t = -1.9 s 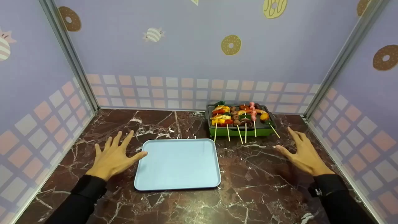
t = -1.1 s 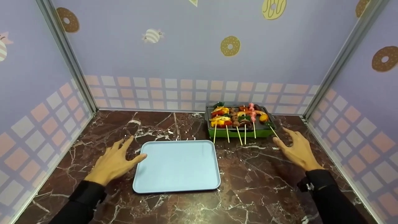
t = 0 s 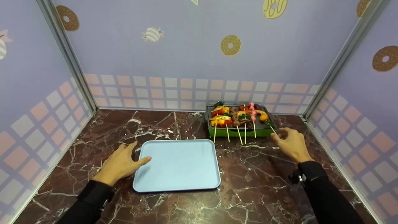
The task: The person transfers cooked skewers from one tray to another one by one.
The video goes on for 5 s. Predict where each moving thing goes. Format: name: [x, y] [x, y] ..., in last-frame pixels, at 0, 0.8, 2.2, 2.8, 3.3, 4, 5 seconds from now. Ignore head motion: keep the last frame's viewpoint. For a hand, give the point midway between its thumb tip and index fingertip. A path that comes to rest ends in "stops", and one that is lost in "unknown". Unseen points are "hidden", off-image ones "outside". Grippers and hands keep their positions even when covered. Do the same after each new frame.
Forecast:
shrimp, mushroom and green pepper skewer: [264, 117] [264, 117] [264, 118] [263, 117] [263, 116] [261, 113] [241, 116]
right hand: [272, 130] [270, 129] [267, 131] [266, 132] [266, 130] [262, 128] [244, 135]

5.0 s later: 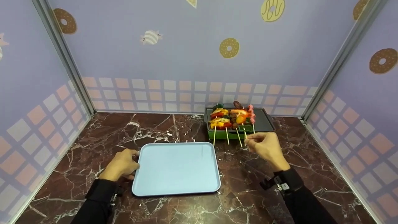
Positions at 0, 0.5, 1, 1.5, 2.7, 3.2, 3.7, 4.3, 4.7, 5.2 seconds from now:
shrimp, mushroom and green pepper skewer: [241, 119] [226, 122] [209, 128] [193, 138] [162, 159] [154, 164] [148, 168] stops
right hand: [244, 137] [230, 142] [214, 150] [198, 159] [168, 177] [157, 183] [144, 189] [141, 190] [145, 188] [156, 178]

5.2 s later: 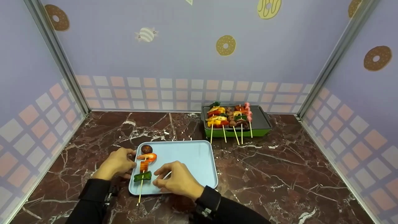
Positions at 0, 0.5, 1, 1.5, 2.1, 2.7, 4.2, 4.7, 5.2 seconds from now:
right hand: [153, 177] [166, 164] [181, 153] [198, 140] [221, 130] [241, 125] [250, 128] [250, 129] [251, 132]

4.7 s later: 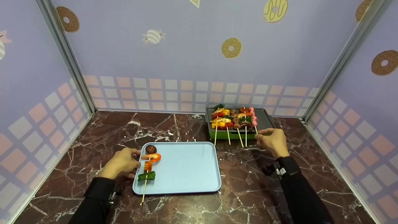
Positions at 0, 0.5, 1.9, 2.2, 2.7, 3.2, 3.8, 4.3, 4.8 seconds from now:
pink meatball skewer: [254, 119] [254, 121] [248, 119] [237, 121] [206, 133] [183, 146] [170, 158] [167, 164] [165, 164]
right hand: [255, 132] [255, 134] [245, 135] [234, 141] [207, 155] [184, 169] [173, 179] [167, 185] [164, 186]

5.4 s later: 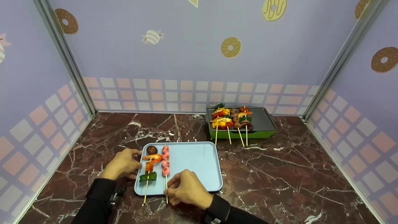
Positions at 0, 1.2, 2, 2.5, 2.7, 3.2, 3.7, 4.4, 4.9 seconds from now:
right hand: [165, 188] [163, 187] [172, 172] [198, 146] [206, 139] [214, 131] stops

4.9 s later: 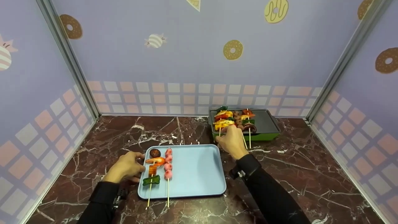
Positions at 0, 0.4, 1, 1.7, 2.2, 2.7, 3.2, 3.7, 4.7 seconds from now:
yellow, red and green vegetable skewer: [220, 121] [221, 121] [220, 120] [220, 120] [220, 120] [218, 121] [214, 126] [206, 132] [193, 151]
right hand: [217, 132] [216, 134] [219, 132] [219, 132] [219, 133] [218, 136] [213, 142] [207, 150] [194, 170]

